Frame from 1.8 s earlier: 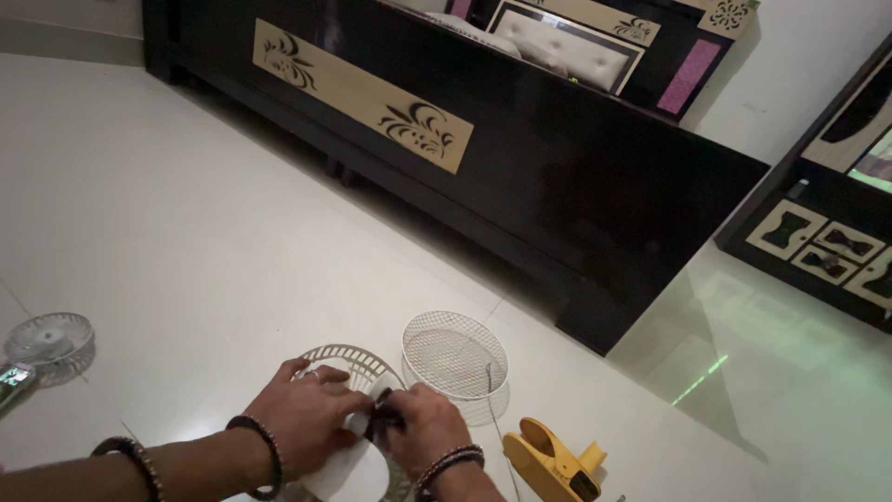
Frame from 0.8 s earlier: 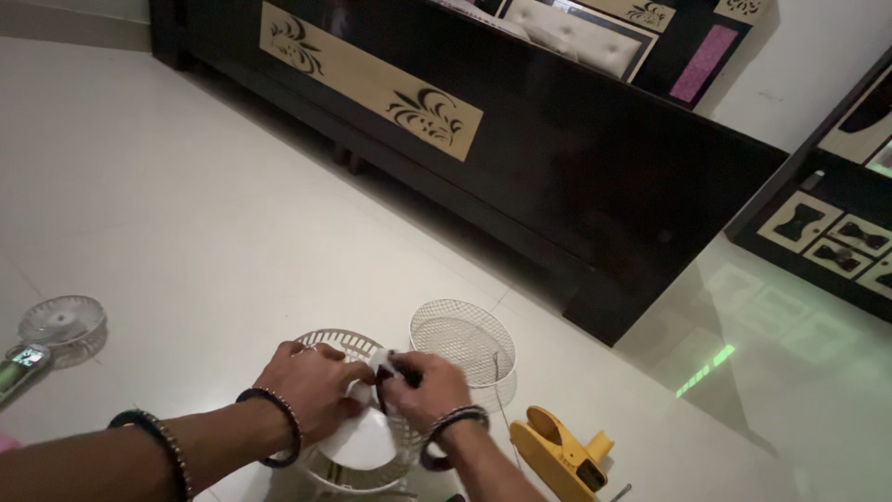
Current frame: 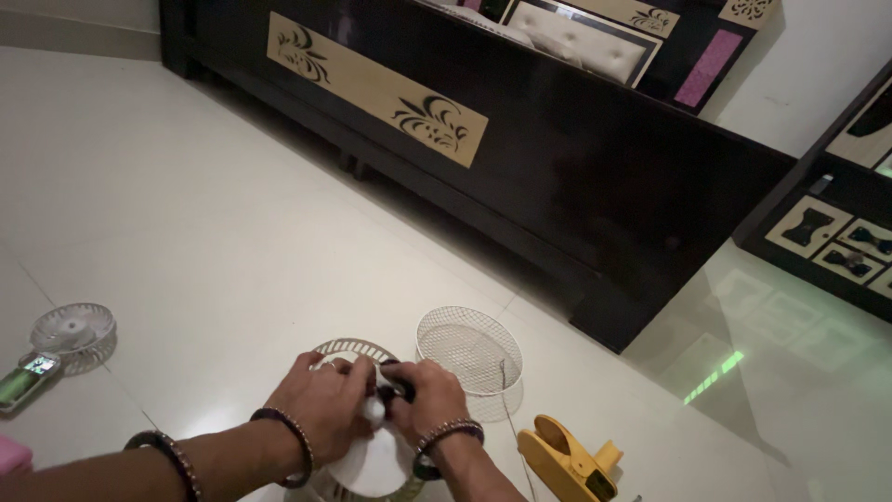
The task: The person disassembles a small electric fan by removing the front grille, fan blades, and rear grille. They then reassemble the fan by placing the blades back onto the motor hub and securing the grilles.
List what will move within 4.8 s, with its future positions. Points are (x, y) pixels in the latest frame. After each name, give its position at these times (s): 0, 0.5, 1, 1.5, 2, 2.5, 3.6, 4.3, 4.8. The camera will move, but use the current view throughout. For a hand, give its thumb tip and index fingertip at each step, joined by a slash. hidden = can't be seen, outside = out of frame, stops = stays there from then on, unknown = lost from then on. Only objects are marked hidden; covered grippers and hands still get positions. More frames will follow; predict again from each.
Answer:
small dark cleaning cloth: (394, 386) (388, 393) (386, 388) (409, 402) (402, 431) (377, 384) (401, 429) (405, 433) (389, 398)
left hand: (371, 428)/(360, 385) (368, 430)/(357, 386) (366, 431)/(360, 385) (364, 432)/(358, 393) (368, 434)/(359, 393) (356, 418)/(340, 386) (363, 441)/(360, 402) (369, 436)/(363, 399) (361, 434)/(351, 397)
right hand: (394, 401)/(388, 371) (393, 410)/(389, 383) (393, 394)/(388, 376) (419, 420)/(413, 407) (416, 442)/(400, 431) (389, 404)/(373, 378) (413, 451)/(404, 435) (421, 447)/(407, 436) (388, 431)/(379, 413)

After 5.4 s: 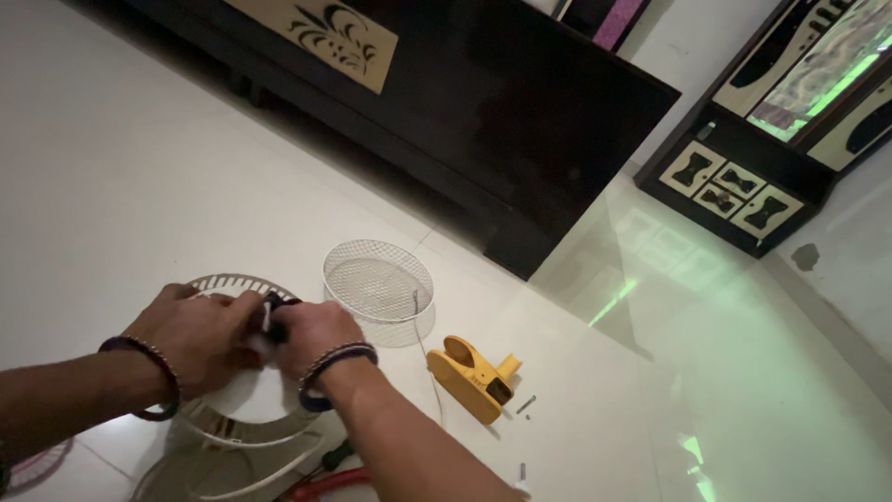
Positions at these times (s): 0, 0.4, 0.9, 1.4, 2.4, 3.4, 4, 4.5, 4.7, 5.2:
small white electric fan: (248, 363) (255, 362) (223, 360) (228, 363) (221, 365) (239, 369) (230, 374) (259, 377) (253, 377) (250, 374)
small dark cleaning cloth: (275, 317) (303, 327) (245, 320) (228, 313) (194, 332) (281, 326) (251, 385) (247, 379) (243, 382) (254, 381)
left hand: (262, 359)/(246, 329) (262, 362)/(254, 326) (219, 345)/(220, 267) (201, 352)/(191, 265) (187, 375)/(160, 299) (239, 389)/(256, 335) (176, 446)/(263, 319) (218, 380)/(214, 369) (217, 367)/(208, 361) (230, 402)/(235, 376)
right hand: (273, 355)/(276, 332) (312, 334)/(315, 330) (253, 351)/(259, 338) (242, 342)/(229, 333) (206, 350)/(194, 346) (291, 340)/(299, 332) (272, 382)/(275, 339) (267, 391)/(259, 379) (267, 392)/(253, 392) (267, 393)/(266, 380)

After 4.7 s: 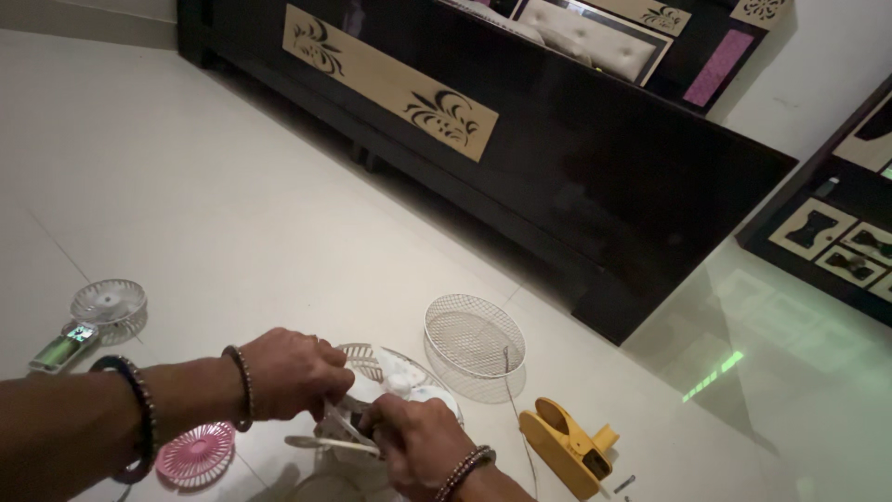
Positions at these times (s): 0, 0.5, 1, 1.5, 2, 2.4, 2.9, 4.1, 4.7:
small white electric fan: (365, 416) (367, 413) (364, 389) (366, 388) (353, 371) (368, 390) (357, 356) (342, 371) (346, 372)
small dark cleaning cloth: (362, 420) (370, 420) (376, 390) (381, 362) (390, 373) (396, 367) (451, 310) (358, 296) (418, 323)
left hand: (338, 401)/(331, 395) (350, 437)/(355, 413) (350, 386)/(351, 370) (353, 377)/(374, 363) (304, 342)/(317, 343) (351, 397)/(362, 369) (357, 313)/(359, 328) (347, 307)/(353, 330) (326, 312)/(330, 341)
right hand: (381, 433)/(369, 430) (381, 433)/(379, 420) (381, 405)/(373, 402) (376, 389)/(377, 367) (398, 400)/(383, 381) (402, 380)/(395, 368) (459, 313)/(470, 321) (361, 340)/(347, 305) (419, 346)/(414, 318)

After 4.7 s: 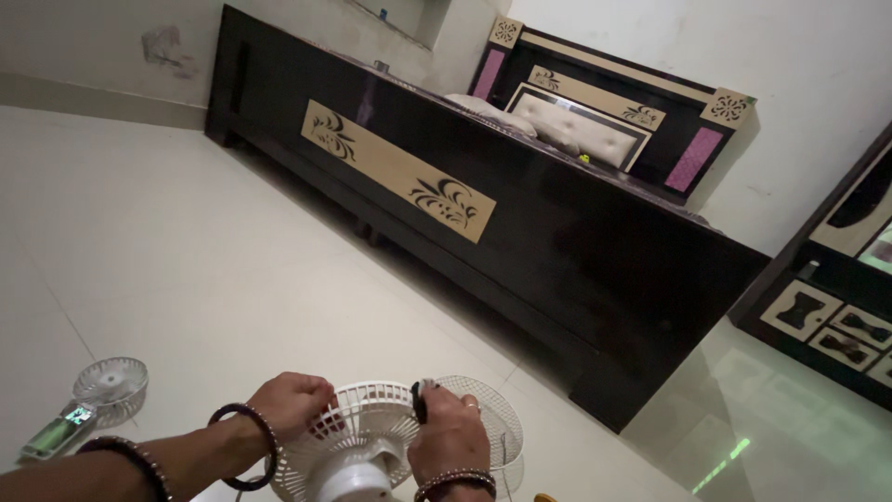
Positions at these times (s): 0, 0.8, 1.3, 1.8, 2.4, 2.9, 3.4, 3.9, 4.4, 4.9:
small white electric fan: (348, 449) (334, 451) (346, 462) (351, 466) (319, 477) (322, 462) (315, 458) (339, 452) (338, 461) (348, 446)
small dark cleaning cloth: (421, 399) (412, 414) (394, 377) (428, 420) (390, 387) (403, 399) (388, 383) (386, 392) (414, 407) (403, 428)
left hand: (333, 386)/(335, 415) (365, 374)/(354, 398) (360, 374)/(356, 408) (391, 384)/(383, 391) (389, 380)/(365, 412) (354, 362)/(336, 380) (337, 353)/(319, 379) (383, 374)/(354, 408) (382, 371)/(367, 405) (358, 385)/(338, 402)
right hand: (422, 423)/(418, 393) (424, 433)/(410, 394) (399, 431)/(382, 386) (438, 439)/(424, 402) (396, 404)/(394, 373) (409, 415)/(400, 381) (394, 417)/(381, 381) (378, 405)/(379, 381) (415, 410)/(407, 390) (410, 438)/(405, 406)

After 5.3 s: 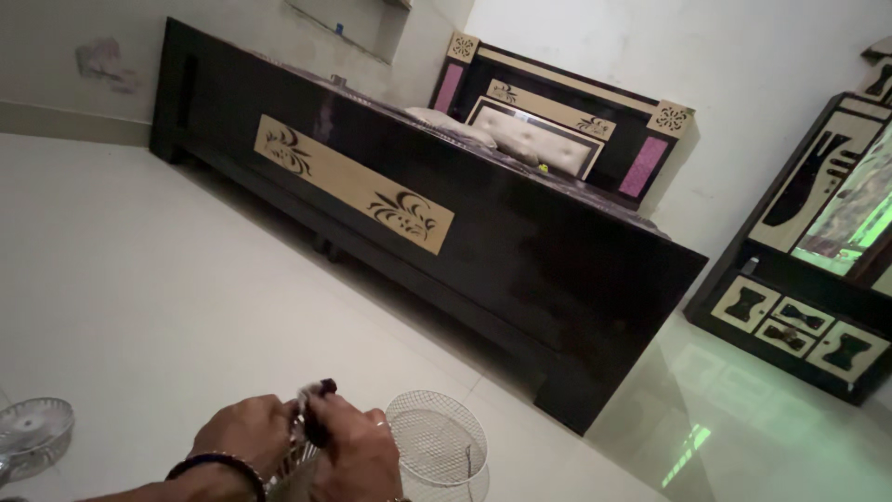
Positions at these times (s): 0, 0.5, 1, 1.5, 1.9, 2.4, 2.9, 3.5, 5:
small white electric fan: (293, 471) (294, 486) outside outside outside outside outside outside outside
small dark cleaning cloth: (315, 410) (358, 445) (337, 464) (325, 486) (321, 485) (320, 491) (319, 487) (316, 486) (286, 482)
left hand: (289, 403)/(276, 428) (223, 443)/(223, 472) (199, 494)/(179, 500) outside/(256, 467) outside/(276, 490) outside/(265, 500) outside/(263, 500) outside/(263, 494) outside/(277, 474)
right hand: (337, 444)/(315, 401) (371, 452)/(370, 436) (350, 484)/(351, 455) (325, 498)/(336, 480) outside/(312, 497) outside outside outside outside

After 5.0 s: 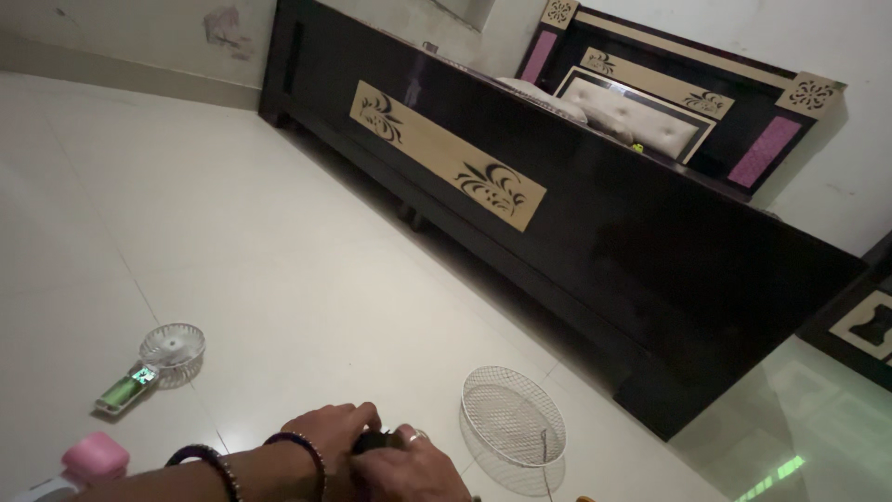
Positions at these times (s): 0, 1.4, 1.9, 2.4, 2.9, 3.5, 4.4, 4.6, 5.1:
small white electric fan: (360, 481) (370, 486) (356, 492) outside (366, 495) (359, 495) (363, 501) outside (353, 493)
small dark cleaning cloth: (376, 442) (401, 440) (401, 437) (401, 435) (401, 432) (389, 446) (397, 437) (395, 440) (391, 449)
left hand: (352, 493)/(366, 433) outside/(371, 423) (362, 497)/(371, 425) outside/(375, 423) (373, 497)/(369, 430) (371, 486)/(365, 429) (375, 489)/(369, 428) (372, 493)/(362, 429) (367, 485)/(363, 429)
right hand: (363, 474)/(362, 467) (392, 458)/(419, 454) (384, 476)/(406, 462) (392, 454)/(415, 440) (404, 447)/(406, 435) (383, 470)/(403, 463) (393, 451)/(412, 443) (380, 464)/(396, 451) (384, 466)/(398, 457)

